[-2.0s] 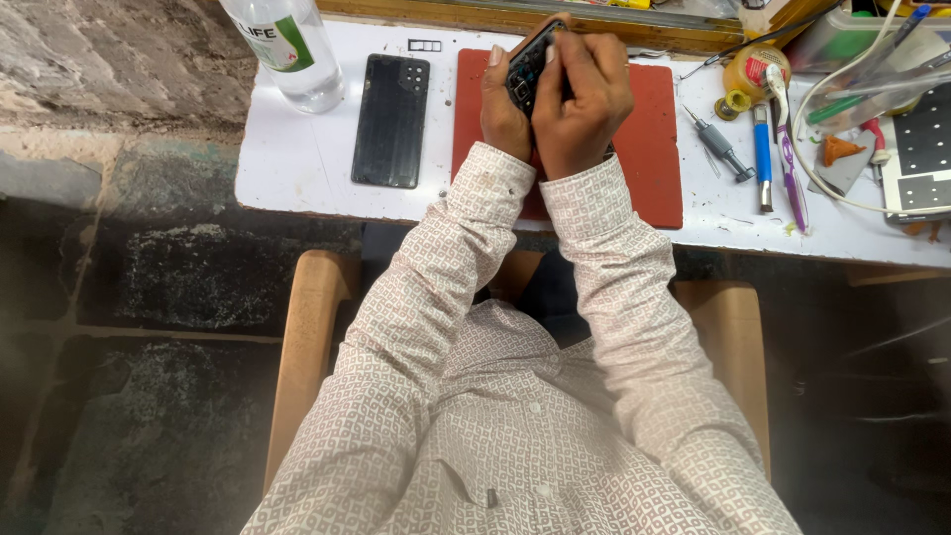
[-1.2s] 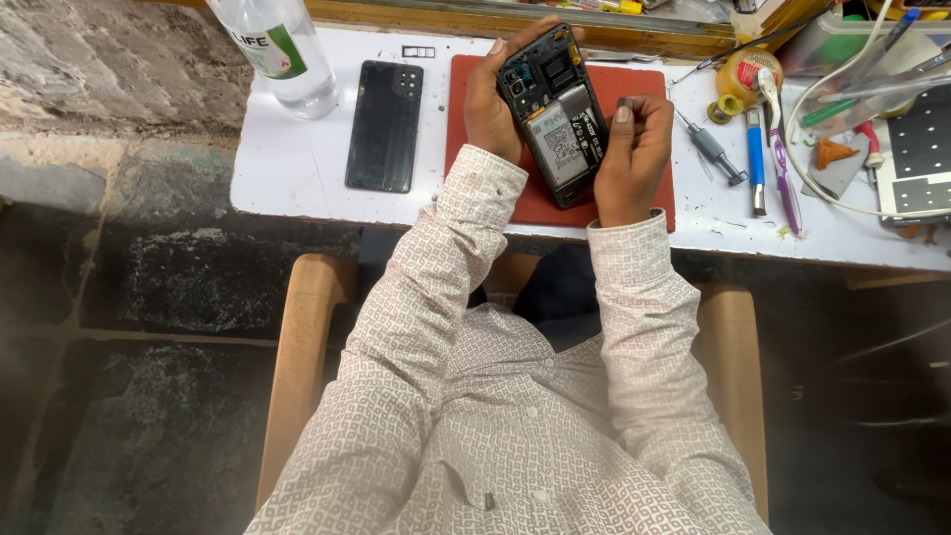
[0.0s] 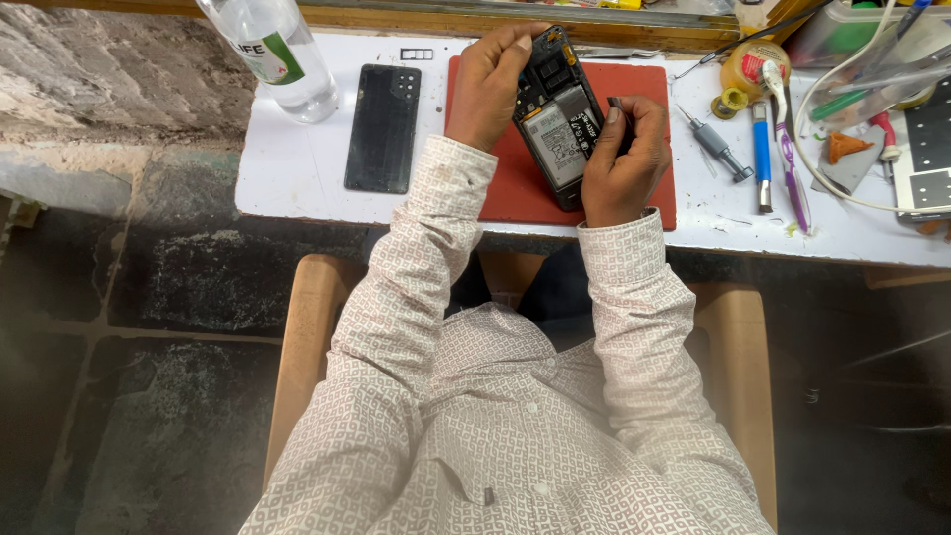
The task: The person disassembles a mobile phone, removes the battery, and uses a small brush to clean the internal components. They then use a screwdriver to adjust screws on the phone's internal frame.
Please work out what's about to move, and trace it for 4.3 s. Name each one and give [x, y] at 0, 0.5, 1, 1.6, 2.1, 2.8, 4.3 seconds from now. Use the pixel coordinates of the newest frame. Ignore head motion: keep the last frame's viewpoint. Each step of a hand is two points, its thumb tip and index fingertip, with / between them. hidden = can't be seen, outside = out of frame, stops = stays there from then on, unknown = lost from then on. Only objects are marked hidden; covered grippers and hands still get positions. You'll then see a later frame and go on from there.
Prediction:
left hand: [527, 40]/[547, 31] [535, 52]/[547, 39] [536, 54]/[538, 17] [529, 64]/[529, 45] [527, 51]/[522, 50] [511, 52]/[506, 47] [359, 86]/[364, 83]

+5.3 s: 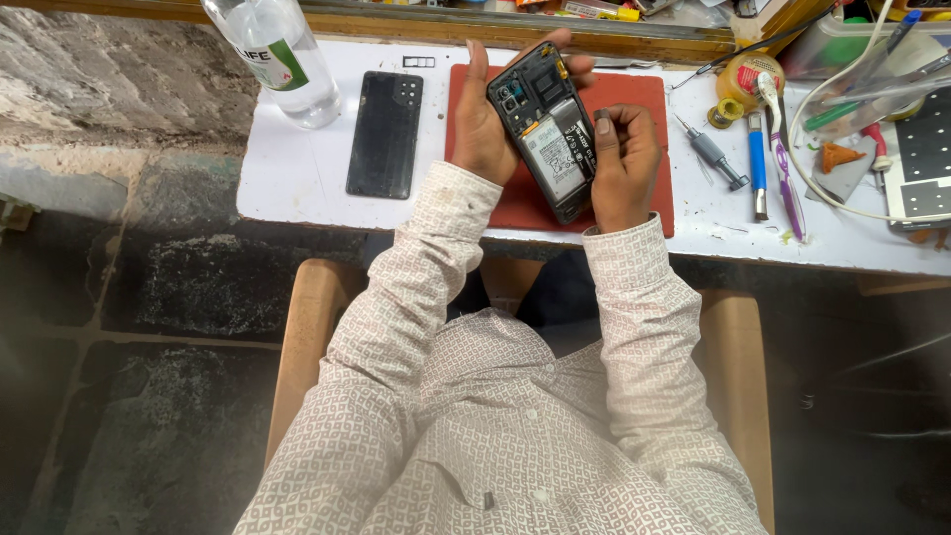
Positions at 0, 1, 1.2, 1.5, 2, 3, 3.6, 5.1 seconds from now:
opened black smartphone: [550, 132] [543, 111] [543, 113] [541, 109] [542, 110] [545, 110] [537, 112] [560, 123]
small metal pry blade: [602, 114] [528, 77] [525, 82] [515, 92] [511, 92] [529, 75] [547, 72] [598, 101]
left hand: [464, 47]/[560, 29] [483, 59]/[556, 42] [484, 61]/[554, 44] [481, 63]/[551, 45] [479, 63]/[549, 43] [488, 62]/[552, 41] [490, 60]/[555, 43] [510, 71]/[524, 69]
right hand: [603, 120]/[601, 119] [533, 85]/[534, 74] [529, 88]/[529, 79] [523, 99]/[521, 89] [518, 98]/[517, 94] [532, 84]/[531, 76] [554, 83]/[553, 80] [601, 104]/[609, 101]

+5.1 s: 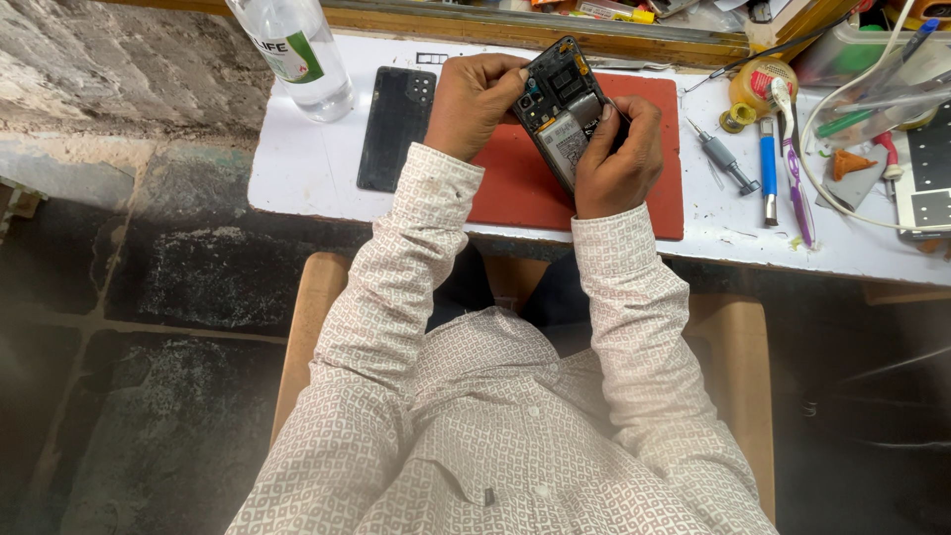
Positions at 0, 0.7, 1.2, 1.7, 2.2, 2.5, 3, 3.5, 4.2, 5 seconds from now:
opened black smartphone: [571, 123] [559, 128] [583, 124] [596, 139] [602, 140] [602, 141] [591, 143] stops
small metal pry blade: [609, 103] [595, 104] [637, 94] [559, 114] [554, 113] [544, 114] [657, 110] [610, 108] [665, 101] [666, 113]
left hand: [522, 70]/[536, 69] [536, 47]/[526, 89] [553, 89]/[560, 86] [549, 137]/[558, 120] [555, 130]/[565, 128] [553, 130]/[563, 128] [552, 142]/[558, 124] [550, 142]/[556, 122] [556, 146]/[565, 127] [551, 142]/[557, 127]
right hand: [613, 105]/[620, 103] [602, 107]/[608, 108] [639, 95]/[644, 100] [562, 127]/[565, 116] [555, 124]/[559, 111] [548, 123]/[553, 118] [659, 116]/[658, 116] [611, 117]/[607, 120] [671, 106]/[668, 97] [666, 124]/[671, 115]

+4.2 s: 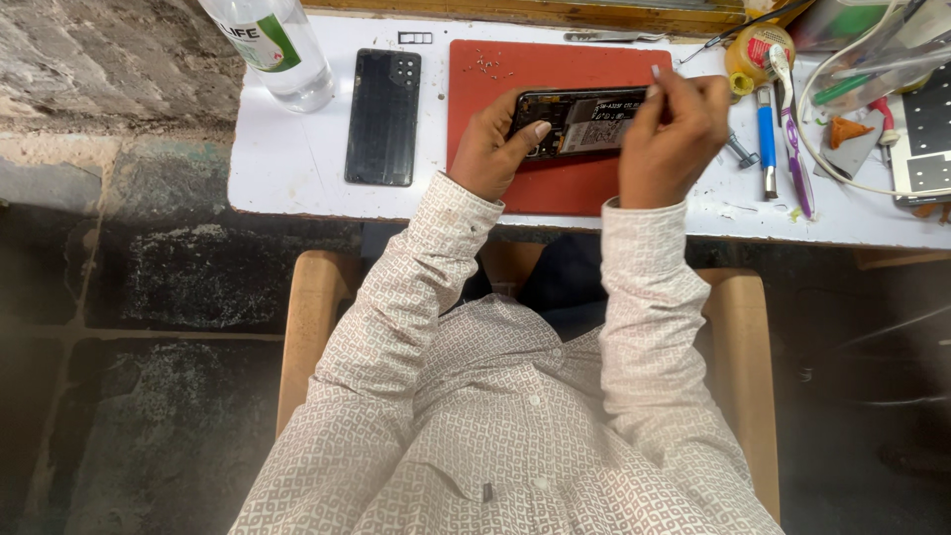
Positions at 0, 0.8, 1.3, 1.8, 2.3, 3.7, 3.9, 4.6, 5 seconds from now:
opened black smartphone: [585, 122] [584, 122] [584, 125] [582, 123] [585, 113] [577, 114] [579, 113] [566, 106] [605, 101]
small metal pry blade: [655, 73] [656, 85] [642, 83] [640, 80] [529, 94] [574, 85] [533, 93] [673, 67] [675, 4]
left hand: [546, 125]/[554, 104] [540, 121]/[546, 105] [545, 128]/[551, 110] [544, 128]/[549, 112] [537, 114]/[546, 110] [538, 118]/[544, 102] [535, 119]/[542, 105] [528, 110]/[532, 95] [556, 138]/[564, 111]
right hand: [663, 78]/[659, 68] [657, 96]/[662, 87] [641, 93]/[645, 82] [646, 89]/[645, 81] [528, 110]/[532, 102] [576, 103]/[575, 105] [542, 105]/[541, 100] [670, 80]/[668, 82] [673, 11]/[676, 12]

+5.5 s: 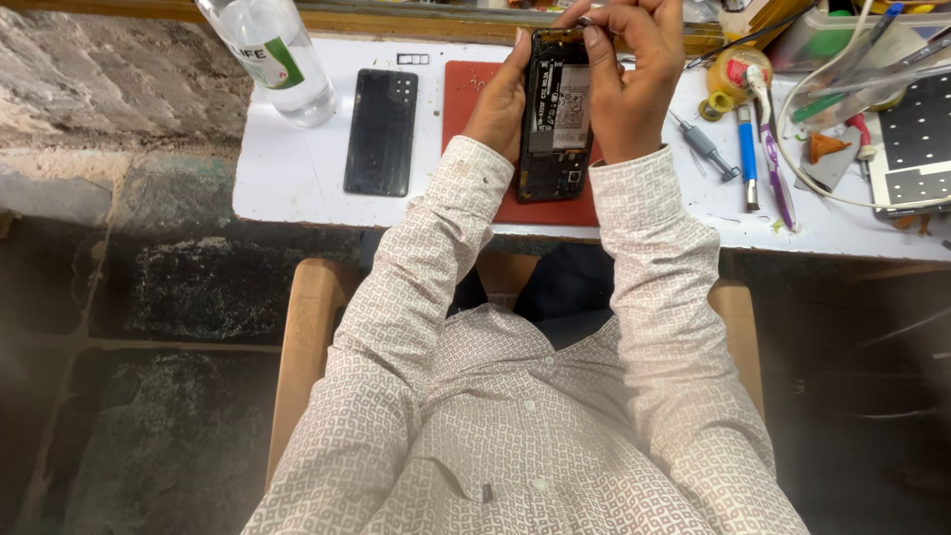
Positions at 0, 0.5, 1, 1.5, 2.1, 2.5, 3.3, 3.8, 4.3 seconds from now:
opened black smartphone: [556, 114] [547, 119] [541, 122] [545, 121] [543, 124] stops
small metal pry blade: [584, 22] [542, 39] [534, 60] [542, 37] [539, 48] [534, 52] [535, 48] [538, 40] [537, 40]
left hand: [519, 39]/[565, 45] [518, 41]/[560, 57] [515, 41]/[572, 42] [514, 40]/[560, 52] [517, 44]/[565, 61] [514, 42]/[566, 51] [510, 40]/[560, 49] [510, 42]/[552, 60] [512, 42]/[559, 47]
right hand: [583, 28]/[589, 23] [550, 39]/[551, 37] [543, 56]/[540, 56] [558, 36]/[554, 38] [548, 45]/[542, 44] [547, 53]/[540, 49] [545, 49]/[546, 47] [550, 42]/[546, 40] [541, 41]/[536, 41]

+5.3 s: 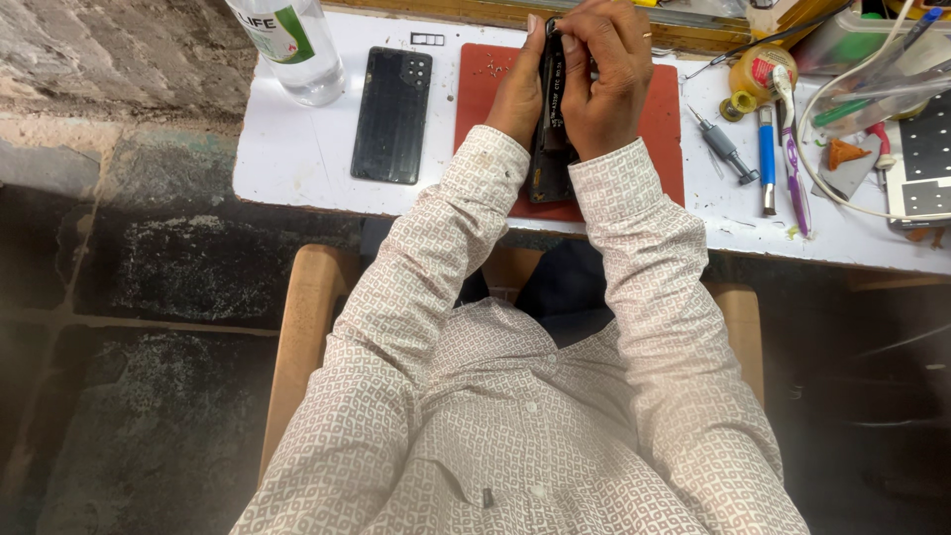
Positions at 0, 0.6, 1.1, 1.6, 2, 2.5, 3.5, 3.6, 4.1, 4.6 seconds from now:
small metal pry blade: [556, 27] [550, 45] [557, 30] [553, 30] [550, 24] hidden hidden hidden hidden hidden

